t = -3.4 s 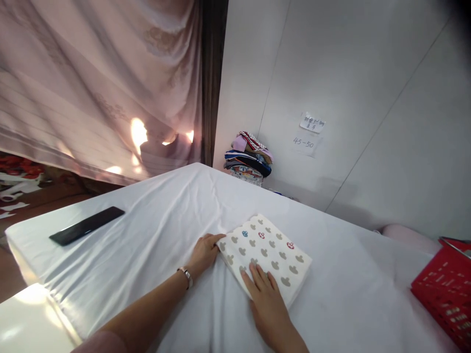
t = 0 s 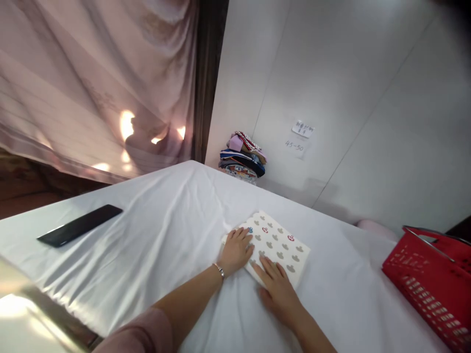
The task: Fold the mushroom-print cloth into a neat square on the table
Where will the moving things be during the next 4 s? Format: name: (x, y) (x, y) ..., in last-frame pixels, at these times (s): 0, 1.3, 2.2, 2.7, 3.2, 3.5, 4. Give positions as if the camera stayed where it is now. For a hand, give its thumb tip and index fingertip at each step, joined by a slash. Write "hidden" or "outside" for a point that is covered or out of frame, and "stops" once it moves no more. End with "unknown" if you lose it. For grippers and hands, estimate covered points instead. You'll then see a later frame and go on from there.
white mushroom-print cloth: (269, 247) (269, 247) (269, 247) (269, 247) (269, 247) (259, 256) (256, 254)
left hand: (253, 246)/(255, 238) (227, 237)/(225, 229) unknown

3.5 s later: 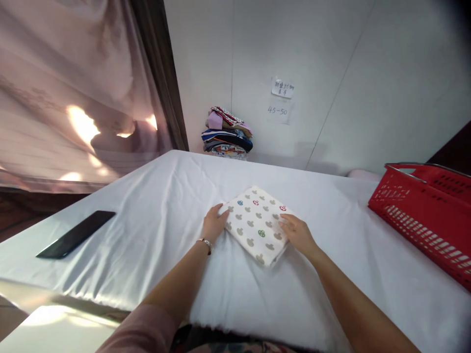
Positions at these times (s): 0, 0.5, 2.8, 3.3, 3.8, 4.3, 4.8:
white mushroom-print cloth: (258, 222) (256, 221) hidden (253, 211) stops
left hand: (227, 211)/(223, 205) (226, 199)/(224, 191) unknown
right hand: (281, 222)/(279, 216) (276, 214)/(279, 211) unknown

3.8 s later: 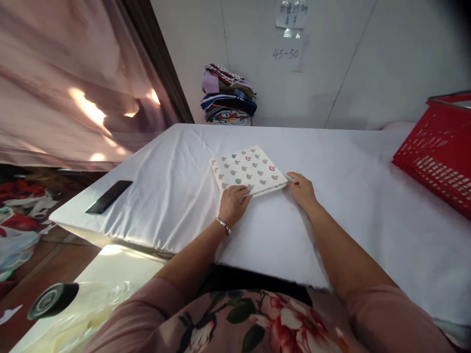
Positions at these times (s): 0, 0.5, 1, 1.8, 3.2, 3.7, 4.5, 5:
white mushroom-print cloth: (248, 170) (247, 169) (246, 171) (247, 171) (247, 173) (243, 175) (246, 178) (235, 183)
left hand: (250, 196)/(252, 192) (252, 193)/(253, 192) (253, 193)/(254, 190) (254, 194)/(254, 192) (251, 200)/(253, 198) (222, 186)/(219, 182) (228, 173)/(222, 173) (216, 178)/(211, 174)
right hand: (291, 182)/(286, 174) (286, 179)/(284, 181) (283, 181)/(286, 186) (282, 181)/(285, 183) (261, 189)/(260, 177) (253, 184)/(252, 175) (258, 159)/(263, 156) (239, 164)/(246, 148)

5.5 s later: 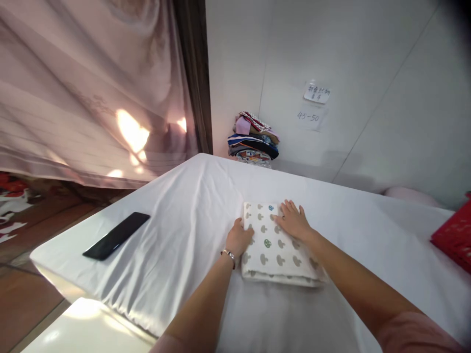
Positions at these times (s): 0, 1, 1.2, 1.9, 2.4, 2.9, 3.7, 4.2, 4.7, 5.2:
left hand: (250, 230)/(242, 219) (251, 229)/(241, 218) (250, 229)/(241, 216) (264, 267)/(265, 256) (268, 275)/(269, 270) (268, 274)/(268, 267) (269, 277)/(269, 271) (267, 278)/(268, 274) (250, 248)/(247, 243) (257, 246)/(249, 239)
right hand: (274, 215)/(280, 204) (257, 229)/(259, 215) (291, 256)/(288, 240) (312, 282)/(299, 270) (312, 280)/(302, 279) (312, 280)/(301, 275) (317, 275)/(306, 273) (301, 281)/(288, 263) (279, 271)/(274, 249) (289, 233)/(291, 221)

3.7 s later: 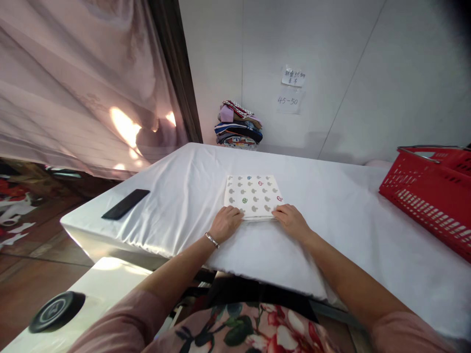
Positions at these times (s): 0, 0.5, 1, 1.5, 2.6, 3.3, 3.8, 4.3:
left hand: (243, 220)/(243, 218) (241, 220)/(243, 219) (229, 203)/(227, 201) (235, 203)/(231, 201) (235, 206)/(233, 205) (233, 201)/(232, 202) (232, 199)/(233, 201) (232, 193)/(234, 198)
right hand: (278, 215)/(271, 216) (262, 215)/(253, 205) (249, 215)/(249, 205) (264, 195)/(267, 188) (234, 193)/(235, 186) (262, 190)/(263, 180) (272, 196)/(276, 189) (267, 194)/(270, 189)

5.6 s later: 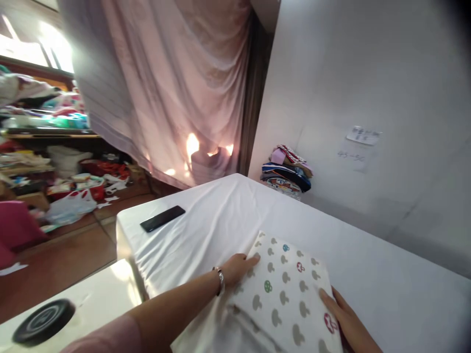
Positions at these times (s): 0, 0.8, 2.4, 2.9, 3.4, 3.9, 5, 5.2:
white mushroom-print cloth: (287, 292) (296, 294) (297, 292) (302, 307) (334, 313) (283, 299) (284, 294) (281, 294)
left hand: (258, 257)/(253, 269) (268, 261)/(259, 258) unknown
right hand: (322, 285)/(319, 281) (327, 295)/(340, 273) (288, 352)/(284, 307) (286, 328)/(288, 285) (367, 278)/(357, 238) (329, 284)/(332, 278) (326, 288)/(318, 277) (327, 268)/(325, 261)

